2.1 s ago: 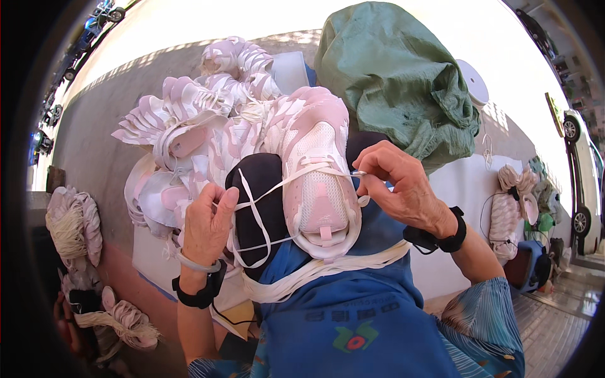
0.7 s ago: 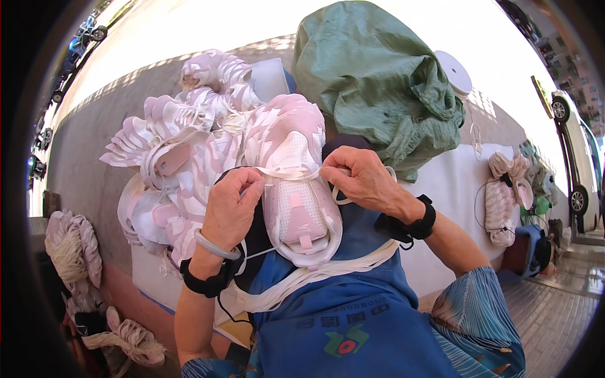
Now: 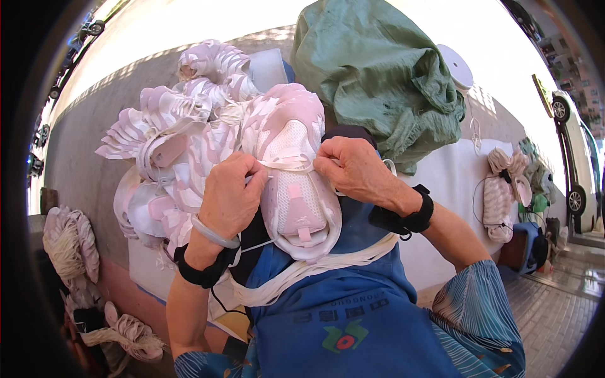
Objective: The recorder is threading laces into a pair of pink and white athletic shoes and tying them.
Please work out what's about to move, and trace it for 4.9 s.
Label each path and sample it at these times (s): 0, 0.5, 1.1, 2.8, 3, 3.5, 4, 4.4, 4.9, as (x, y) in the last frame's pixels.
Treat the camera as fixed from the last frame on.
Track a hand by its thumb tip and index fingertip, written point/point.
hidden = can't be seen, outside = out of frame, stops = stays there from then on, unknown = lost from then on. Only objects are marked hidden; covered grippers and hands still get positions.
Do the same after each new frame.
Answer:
pink and white shoe upper: (292, 172) (294, 173) (293, 164) (288, 150) (298, 138) (297, 148) (288, 158) (290, 152) (294, 158)
white shoelace: (288, 165) (293, 166) (290, 153) (370, 174) (367, 166) (335, 168) (329, 169) (270, 161) (283, 164)
left hand: (265, 173)/(259, 175) (276, 193)/(263, 167) (276, 194)/(266, 161) (272, 187)/(268, 168) (272, 188)/(270, 167) (268, 184)/(261, 166) (262, 187)/(263, 173) (266, 191)/(271, 170) (270, 193)/(270, 177)
right hand: (320, 161)/(326, 164) (315, 198)/(331, 169) (326, 178)/(317, 160) (298, 187)/(299, 176) (294, 180)/(293, 171) (267, 196)/(261, 177) (267, 197)/(263, 183) (280, 184)/(286, 177) (286, 192)/(286, 184)

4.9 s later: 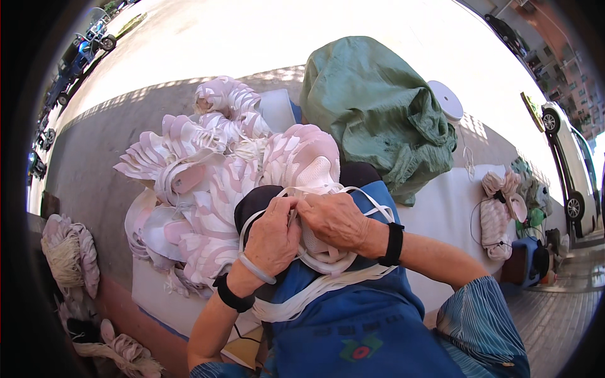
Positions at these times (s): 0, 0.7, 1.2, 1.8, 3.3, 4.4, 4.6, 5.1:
pink and white shoe upper: (317, 187) (333, 206) (328, 203) (322, 193) (324, 181) (317, 185) (320, 185) (322, 187)
white shoelace: (307, 192) (326, 213) (320, 210) (320, 194) (320, 186) (325, 186) stops
left hand: (297, 217)/(298, 203) (324, 276)/(314, 231) (307, 259)/(314, 237) (306, 248)/(307, 224) (321, 242)/(314, 229) (345, 316)/(338, 317) (331, 322)/(326, 323) outside
right hand: (309, 217)/(309, 210) (346, 270)/(350, 265) (330, 266)/(334, 259) (335, 240)/(341, 238) (330, 280)/(333, 279) (348, 218)/(350, 209) (353, 209)/(352, 205) (342, 235)/(338, 254)

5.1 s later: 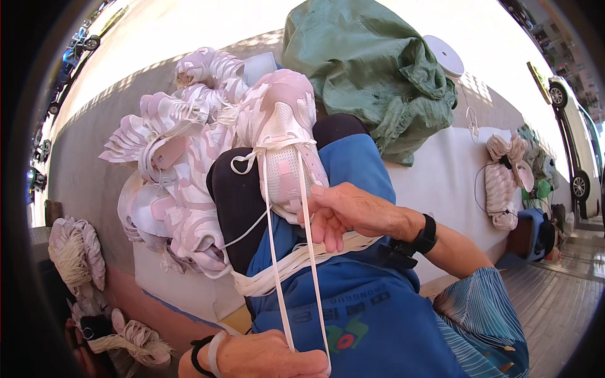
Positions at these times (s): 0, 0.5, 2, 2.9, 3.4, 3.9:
left hand: outside/(321, 376) (308, 315)/(315, 311) (264, 165)/(259, 155) (264, 161)/(261, 161) (259, 155)/(261, 154) (254, 160)/(257, 166)
right hand: (309, 198)/(308, 220) (360, 251)/(362, 261) (333, 266)/(323, 269) (307, 237)/(308, 238) (312, 236)/(313, 242) (347, 247)/(344, 255)

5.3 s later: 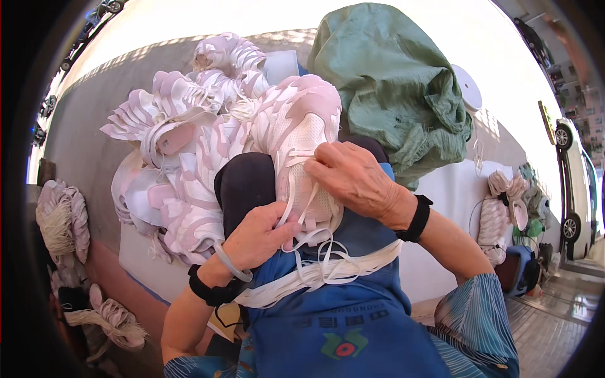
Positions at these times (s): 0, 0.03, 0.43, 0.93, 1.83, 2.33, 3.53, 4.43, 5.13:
white shoelace: (302, 159) (302, 158) (303, 161) (305, 162) (304, 171) (307, 169) (305, 168) (306, 171) (302, 167)
left hand: (299, 224)/(296, 226) (296, 226)/(292, 227) (286, 233)/(284, 238) (325, 299)/(324, 301) (157, 236)/(173, 244) (88, 279)/(85, 265) (262, 190)/(259, 196) (252, 197)/(252, 195) (267, 176)/(266, 172)
right hand: (322, 178)/(320, 167) (324, 181)/(322, 169) (330, 208)/(320, 180) (300, 262)/(310, 261) (408, 175)/(408, 197) (423, 166)/(416, 171) (359, 258)/(355, 254) (343, 177)/(339, 172) (338, 179)/(344, 177)

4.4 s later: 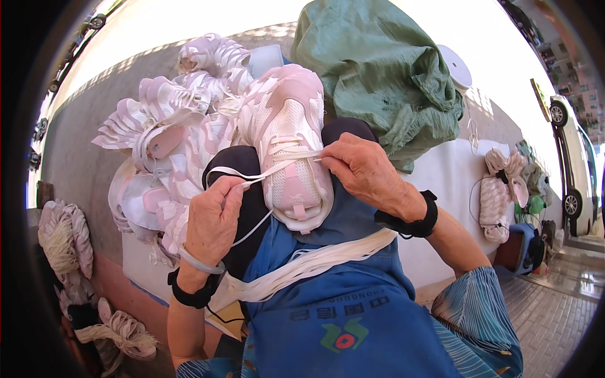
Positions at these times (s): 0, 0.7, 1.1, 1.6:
pink and white shoe upper: (294, 151) (291, 149) (291, 146) (287, 126)
white shoelace: (292, 157) (288, 154) (288, 153) (353, 154)
left hand: (240, 188)/(241, 187) (253, 166)/(253, 163) (256, 164)/(254, 166) (257, 166)/(254, 158)
right hand: (330, 160)/(326, 155) (325, 163)/(331, 161) (324, 165)/(327, 171) (295, 185)/(310, 166)

